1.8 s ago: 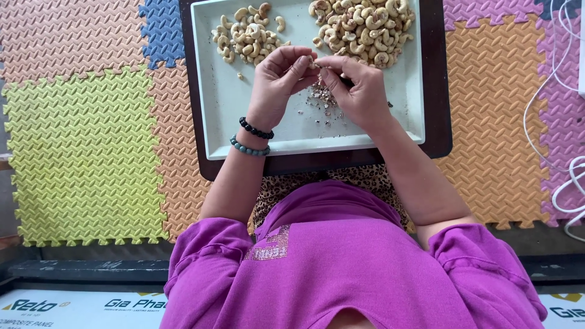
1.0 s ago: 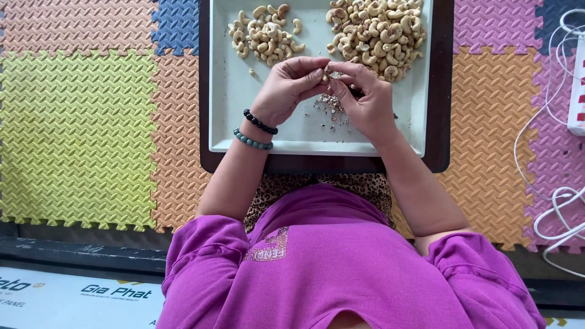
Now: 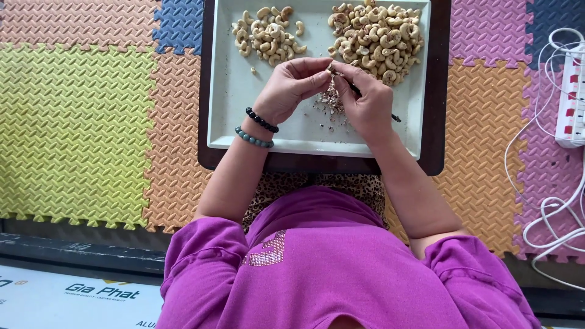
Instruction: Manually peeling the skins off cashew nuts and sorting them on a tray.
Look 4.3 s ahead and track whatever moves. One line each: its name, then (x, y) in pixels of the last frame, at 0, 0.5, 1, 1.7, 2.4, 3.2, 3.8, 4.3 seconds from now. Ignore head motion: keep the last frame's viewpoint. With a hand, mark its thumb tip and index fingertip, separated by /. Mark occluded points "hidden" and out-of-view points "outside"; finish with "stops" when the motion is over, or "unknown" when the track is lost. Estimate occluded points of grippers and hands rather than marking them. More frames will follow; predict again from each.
small black-handled peeling knife: (356, 90) (399, 115) (356, 91) (398, 111) (356, 90) (357, 85) stops
cashew nut: (330, 70) (331, 72) (327, 67) (326, 70) (330, 71) (323, 54) (331, 58) (331, 59)
left hand: (322, 77)/(328, 62) (324, 74)/(330, 66) (319, 77)/(327, 53) (318, 79)/(323, 63) (320, 78)/(328, 67) (319, 62)/(324, 51) (327, 74)/(321, 69) (328, 74)/(322, 74)

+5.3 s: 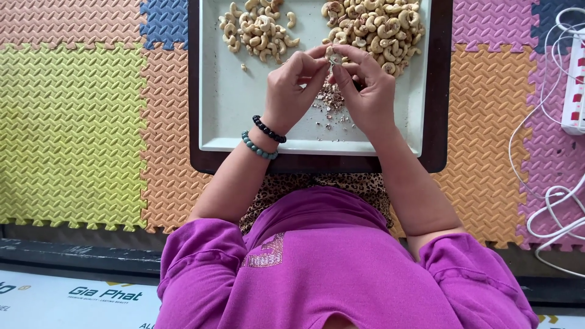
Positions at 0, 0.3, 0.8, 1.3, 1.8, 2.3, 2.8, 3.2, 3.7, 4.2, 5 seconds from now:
small black-handled peeling knife: (357, 83) (357, 83) (401, 108) (367, 82) (382, 76) (378, 69) (370, 73) (377, 69) (375, 71) (381, 71) (388, 62)
cashew nut: hidden hidden hidden hidden hidden (334, 17) (339, 62) (324, 61) (341, 62) (338, 59) hidden
left hand: (327, 71)/(318, 74) (325, 72)/(319, 70) (325, 73)/(323, 66) (321, 63)/(327, 52) (291, 26)/(295, 16) (333, 24)/(333, 12) (335, 72)/(335, 64) (318, 62)/(321, 49) (337, 72)/(338, 55) (329, 67)/(332, 51) (305, 51)/(312, 46)
right hand: (331, 71)/(335, 48) (338, 67)/(339, 48) (337, 63)/(334, 50) (344, 67)/(344, 46) (360, 57)/(364, 41) (356, 56)/(382, 25) (340, 70)/(362, 31) (348, 65)/(363, 36) (344, 69)/(366, 32) (348, 66)/(376, 32) (364, 52)/(389, 23)

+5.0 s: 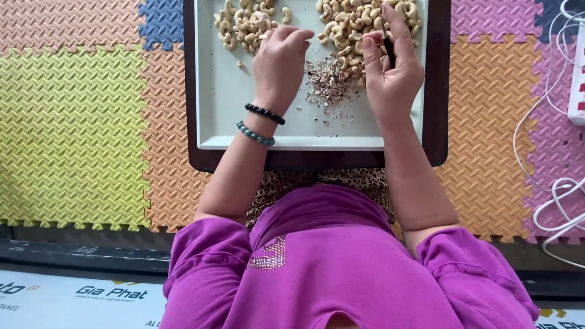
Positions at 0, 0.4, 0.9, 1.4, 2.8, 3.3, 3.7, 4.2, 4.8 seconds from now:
small black-handled peeling knife: (389, 49) (389, 52) (366, 73) (366, 72) (370, 74) (370, 77) (367, 73) (413, 97) (367, 74)
cashew nut: hidden (326, 26) (335, 47) (331, 46) (335, 49) (338, 54) (336, 51) stops
left hand: (305, 42)/(311, 36) (325, 35)/(318, 29) (335, 61)/(332, 39) (332, 59)/(329, 39) (329, 62)/(330, 43) (333, 65)/(332, 50) (334, 64)/(330, 39) (332, 57)/(334, 49) (332, 59)/(332, 36)
right hand: (364, 40)/(390, 8) (377, 35)/(388, 8) (340, 61)/(341, 39) (336, 64)/(339, 41) (338, 67)/(341, 42) (339, 69)/(343, 46) (342, 64)/(342, 44) (346, 56)/(341, 38) (339, 63)/(344, 39)

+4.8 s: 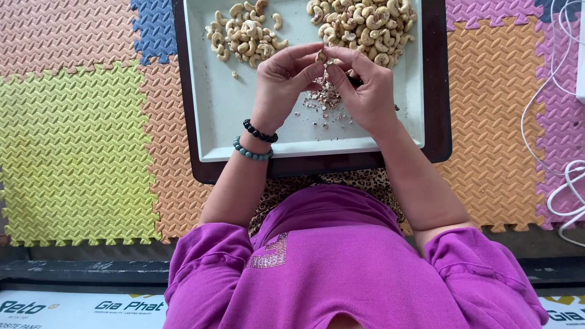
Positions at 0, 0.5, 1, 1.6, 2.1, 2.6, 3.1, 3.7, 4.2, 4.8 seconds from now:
small black-handled peeling knife: (354, 81) (399, 101) (401, 101) (355, 79) (353, 82) (353, 80) (404, 96) (355, 80) (349, 77) (357, 82)

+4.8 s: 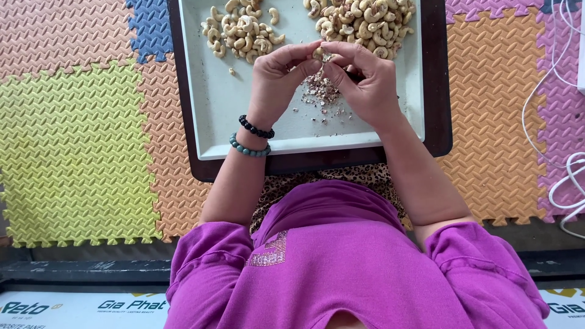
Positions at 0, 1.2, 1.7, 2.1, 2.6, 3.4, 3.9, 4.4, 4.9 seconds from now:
small black-handled peeling knife: (355, 75) (357, 69) (356, 73) (355, 73) (356, 70) (366, 64) (369, 65) (365, 63) (372, 62)
cashew nut: (318, 54) (318, 51) (314, 48) (316, 50) (318, 44) (245, 140) (252, 98) (261, 51) hidden
left hand: (317, 67)/(316, 45) (317, 64)/(317, 42) (314, 60)/(312, 41) (317, 63)/(316, 46) (313, 55)/(319, 37) (269, 90)/(267, 90) (234, 133)/(243, 124) (249, 46)/(251, 27) (281, 26)/(276, 3)
right hand: (321, 72)/(325, 47) (323, 66)/(327, 40) (323, 68)/(324, 48) (324, 65)/(324, 49) (326, 65)/(327, 44) (343, 46)/(340, 34) (341, 47)/(342, 34) (340, 48)/(340, 33) (345, 44)/(349, 31)

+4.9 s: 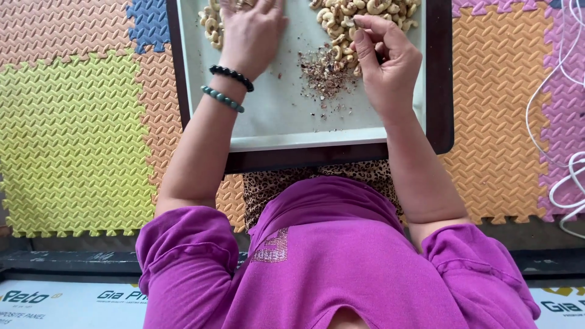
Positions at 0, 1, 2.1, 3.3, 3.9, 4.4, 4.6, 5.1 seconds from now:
small black-handled peeling knife: (378, 55) (367, 51) (368, 51) (369, 47) (372, 46) (369, 48) stops
left hand: (285, 15)/outside (335, 59)/(336, 47) (332, 58)/(329, 36) (324, 52)/(329, 39) (330, 61)/(326, 55) (324, 52)/(324, 37) (326, 55)/(327, 34) (324, 57)/(322, 32)
right hand: (351, 35)/(356, 21) (342, 37)/outside (337, 51)/outside (328, 54)/(351, 7) (332, 53)/(356, 0) (330, 49)/outside (329, 49)/outside (328, 53)/outside

